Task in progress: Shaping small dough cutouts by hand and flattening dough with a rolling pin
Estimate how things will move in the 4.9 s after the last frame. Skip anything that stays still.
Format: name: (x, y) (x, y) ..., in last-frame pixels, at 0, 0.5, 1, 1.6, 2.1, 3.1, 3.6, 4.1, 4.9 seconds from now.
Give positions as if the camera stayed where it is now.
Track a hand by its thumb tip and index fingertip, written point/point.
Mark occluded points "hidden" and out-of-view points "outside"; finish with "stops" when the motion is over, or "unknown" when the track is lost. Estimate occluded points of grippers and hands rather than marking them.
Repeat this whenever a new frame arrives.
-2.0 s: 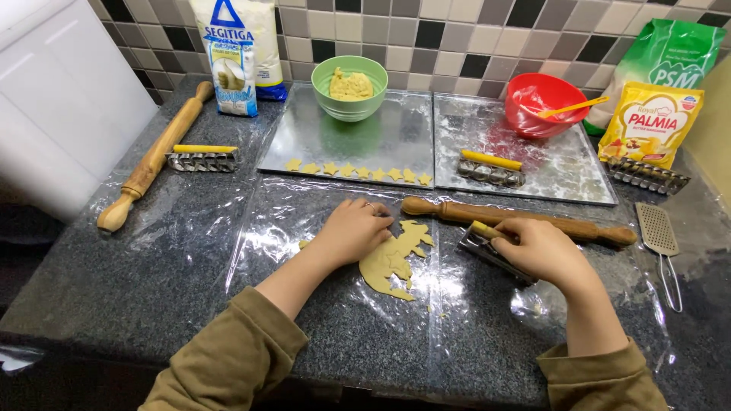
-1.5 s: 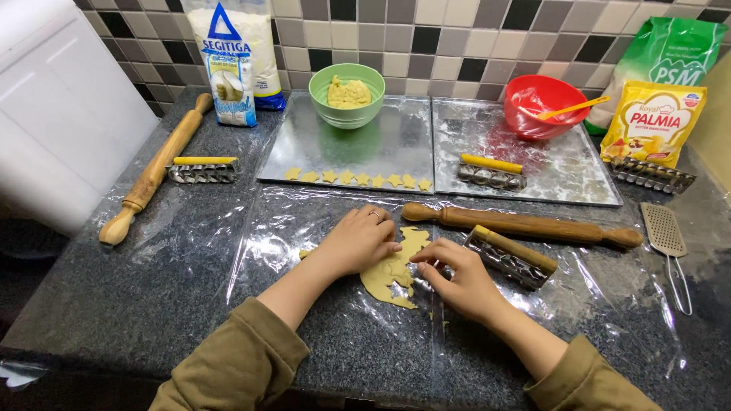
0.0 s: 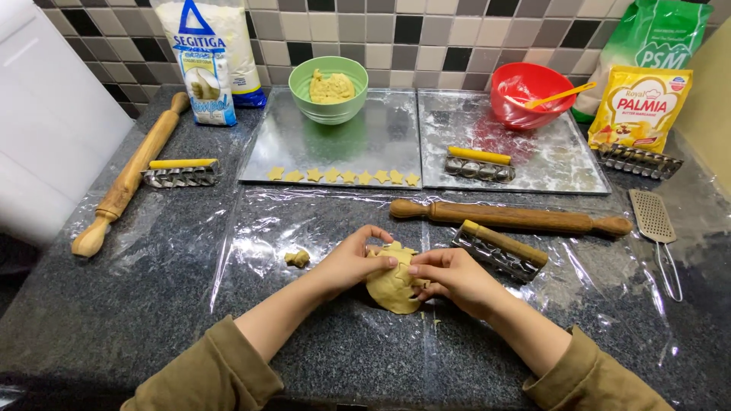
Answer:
flattened dough sheet: (395, 281) (395, 285) (394, 284) (395, 285) (397, 286) (388, 294) (391, 296) (391, 291) (398, 283)
small star dough cutout: hidden hidden hidden hidden hidden (401, 290) (403, 290) (400, 296) (423, 263)
left hand: (394, 264)/(390, 241) (388, 282)/(392, 243) (393, 284)/(397, 242) (396, 280)/(403, 233) (397, 283)/(400, 239) (389, 279)/(395, 243) (399, 277)/(401, 239) (395, 275)/(397, 244) (392, 282)/(394, 266)
right hand: (409, 272)/(404, 269) (409, 280)/(406, 275) (408, 284)/(405, 283) (407, 282)/(403, 284) (410, 282)/(407, 286) (410, 292)/(404, 289) (404, 295)/(399, 287) (404, 302)/(401, 298) (426, 258)/(421, 257)

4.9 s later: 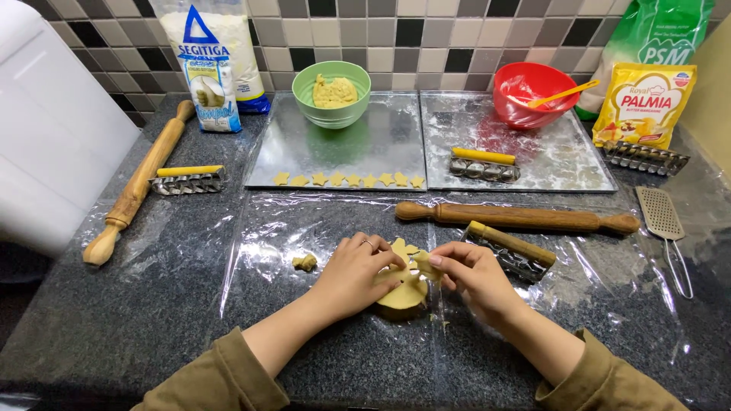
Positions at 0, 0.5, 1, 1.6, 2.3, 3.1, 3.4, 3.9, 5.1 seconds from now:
small star dough cutout: (427, 265) (420, 266) (419, 287) (418, 285) (420, 279) (417, 273) (416, 286) stops
left hand: (396, 284)/(398, 268) (411, 277)/(413, 266) (415, 285)/(413, 281) (415, 284)/(411, 281) (416, 289)/(413, 282) (410, 284)/(410, 275) (413, 285)/(413, 275) (411, 283)/(408, 277) (407, 280)/(404, 277)
right hand: (430, 260)/(426, 259) (424, 263)/(420, 257) (417, 280)/(415, 274) (416, 282)/(414, 274) (417, 280)/(417, 269) (420, 273)/(423, 261) (417, 285)/(414, 277) (416, 281)/(415, 278) (415, 276)/(413, 275)

